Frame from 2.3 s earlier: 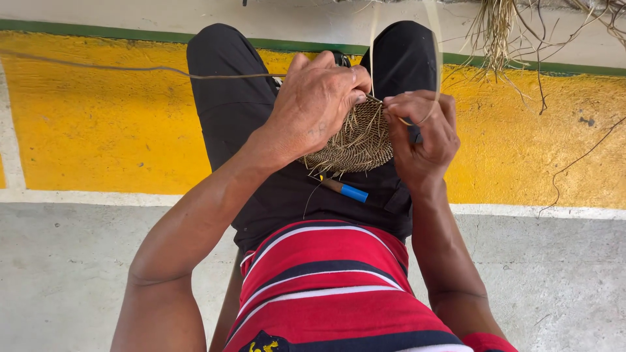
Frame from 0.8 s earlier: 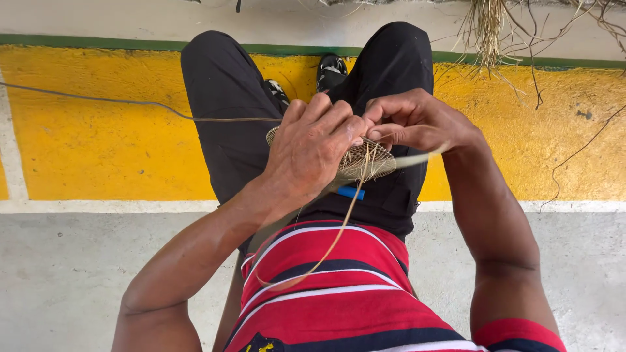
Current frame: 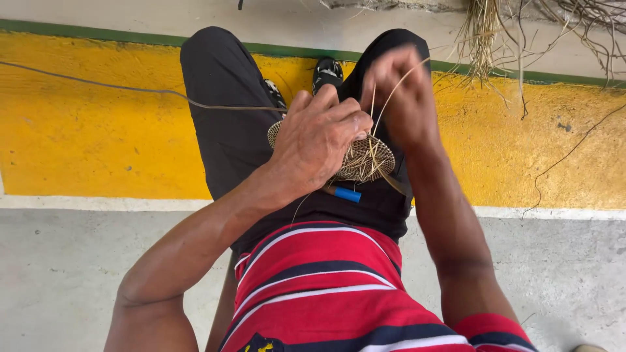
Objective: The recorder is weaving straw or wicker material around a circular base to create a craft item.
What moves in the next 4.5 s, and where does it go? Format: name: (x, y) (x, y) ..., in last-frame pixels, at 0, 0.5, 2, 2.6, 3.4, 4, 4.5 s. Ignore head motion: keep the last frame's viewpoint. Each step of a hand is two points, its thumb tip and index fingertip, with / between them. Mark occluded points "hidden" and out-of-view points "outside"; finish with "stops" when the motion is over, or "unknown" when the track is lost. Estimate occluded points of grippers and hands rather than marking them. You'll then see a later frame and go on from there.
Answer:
round woven wicker base: (337, 151) (336, 143) (344, 154) (353, 156) (346, 150) (344, 154) (346, 160)
long pale straw strip: (396, 86) (402, 55) (398, 62) (415, 87) (399, 60) (394, 72) (398, 90)
left hand: (365, 136)/(367, 129) (356, 115)/(368, 107) (362, 122)/(362, 119) (368, 127)/(367, 122) (367, 122)/(384, 122) (365, 129)/(385, 131) (365, 135)/(382, 136)
right hand: (380, 67)/(383, 69) outside (393, 117)/(387, 92) (397, 99)/(395, 90) (427, 13)/(424, 38) (401, 44)/(403, 54) (380, 88)/(386, 104)

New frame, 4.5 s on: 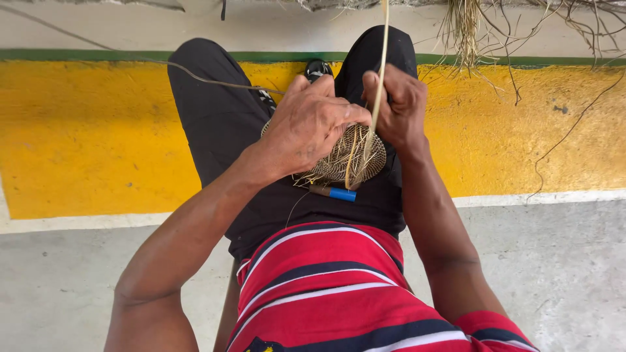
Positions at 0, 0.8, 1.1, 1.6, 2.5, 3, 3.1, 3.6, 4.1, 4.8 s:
long pale straw strip: (380, 78) (392, 111) (260, 169) (360, 88) (391, 73) (364, 66) (363, 71) (385, 46) (399, 59) (364, 58)
left hand: (349, 125)/(367, 125) (348, 137)/(366, 127) (339, 136)/(363, 128) (343, 134)/(358, 126) (352, 128)/(362, 123) (349, 128)/(358, 126) (354, 126)/(363, 123) (357, 129)/(366, 126) (353, 105)/(350, 103) (357, 92)/(341, 110)
right hand: (361, 77)/(370, 93) (391, 105)/(378, 102) (357, 127)/(353, 121) (387, 45)/(377, 58) (372, 102)/(362, 115) (386, 63)/(364, 84) (373, 103)/(360, 107) (372, 57)/(375, 80) outside/(468, 18) (367, 114)/(359, 113)

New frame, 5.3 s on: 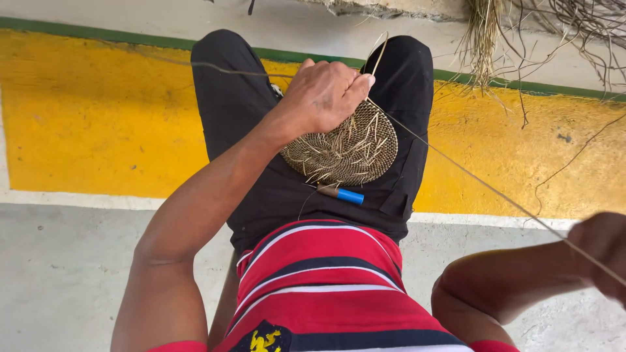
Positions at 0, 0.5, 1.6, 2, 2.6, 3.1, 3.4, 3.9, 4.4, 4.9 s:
round woven wicker base: (338, 139) (333, 133) (332, 144) (340, 159) (341, 184) (334, 178) (346, 154) (353, 149) stops
long pale straw strip: (469, 174) (433, 116) (394, 60) (407, 103) (376, 113) (354, 119) (418, 163) (379, 96) (391, 137) (407, 67)
left hand: (369, 78)/(347, 104) (360, 62)/(356, 93) (353, 108)/(364, 101) (342, 135)/(363, 123) (339, 198)/(374, 177) (341, 183)/(363, 158) (363, 139)/(366, 130) (362, 123)/(360, 119) (365, 123)/(379, 118) (365, 118)/(380, 112)
right hand: (620, 184)/(602, 174) (381, 105)/(390, 103) (363, 117)/(371, 115) (381, 140)/(382, 130) unknown

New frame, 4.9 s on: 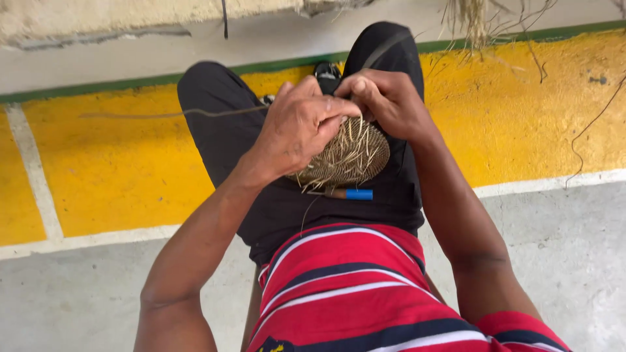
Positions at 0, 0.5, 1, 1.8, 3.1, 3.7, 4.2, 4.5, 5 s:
round woven wicker base: (337, 153) (336, 147) (328, 152) (324, 152) (318, 156) (325, 164) (335, 186) (338, 190) (332, 170)
long pale straw strip: (379, 54) (345, 50) (373, 74) (451, 138) (382, 52) (389, 57) (273, 78) (277, 257) (361, 77)
left hand: (342, 118)/(357, 109) (339, 120)/(353, 115) (332, 106)/(330, 102) (330, 87)/(322, 108) (327, 118)/(323, 116) (334, 131)/(331, 127) (335, 192)/(337, 182) (336, 200)/(339, 186) (338, 154)/(339, 145)
right hand: (354, 70)/(347, 93) outside/(360, 4) unknown

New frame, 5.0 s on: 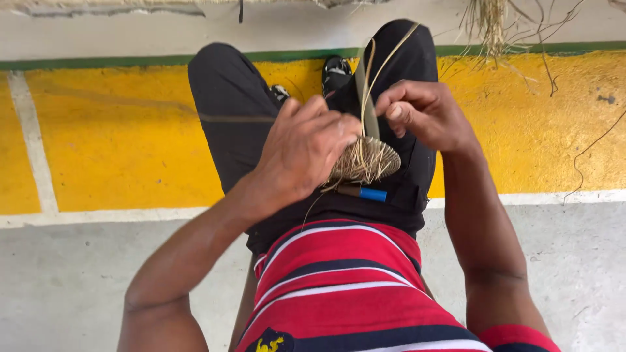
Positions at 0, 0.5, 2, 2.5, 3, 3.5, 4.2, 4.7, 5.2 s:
round woven wicker base: (347, 159) (356, 154) (363, 151) (360, 153) (342, 139) (338, 140) (336, 142) stops
long pale straw strip: (383, 66) (327, 66) (395, 47) (378, 49) (360, 51) (481, 198) (425, 43) (385, 42) (423, 41)
left hand: (355, 143)/(357, 134) (359, 130)/(360, 126) (364, 134)/(380, 122) (366, 129)/(378, 125) (351, 80)/(347, 82) (356, 74)/(354, 88) (345, 95)/(348, 91) (345, 95)/(343, 94) (349, 100)/(348, 102)
right hand: (387, 107)/(382, 111) (365, 82)/(393, 94) (375, 79)/(375, 103) unknown

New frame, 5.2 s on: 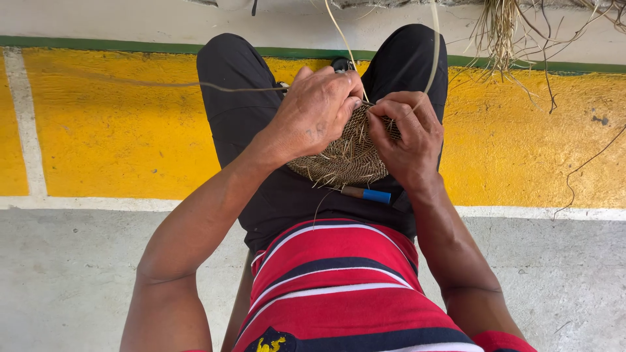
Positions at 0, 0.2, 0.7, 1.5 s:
round woven wicker base: (341, 146) (342, 146) (349, 154) (361, 181)
long pale straw strip: (435, 47) (439, 51) (383, 59) (375, 268)
left hand: (358, 100)/(357, 102) (359, 105)/(357, 106) (361, 120)/(356, 119) (357, 190)/(359, 178)
right hand: (371, 113)/(377, 110) (370, 117)/(376, 113) (369, 134)/(377, 126) (375, 181)/(366, 171)

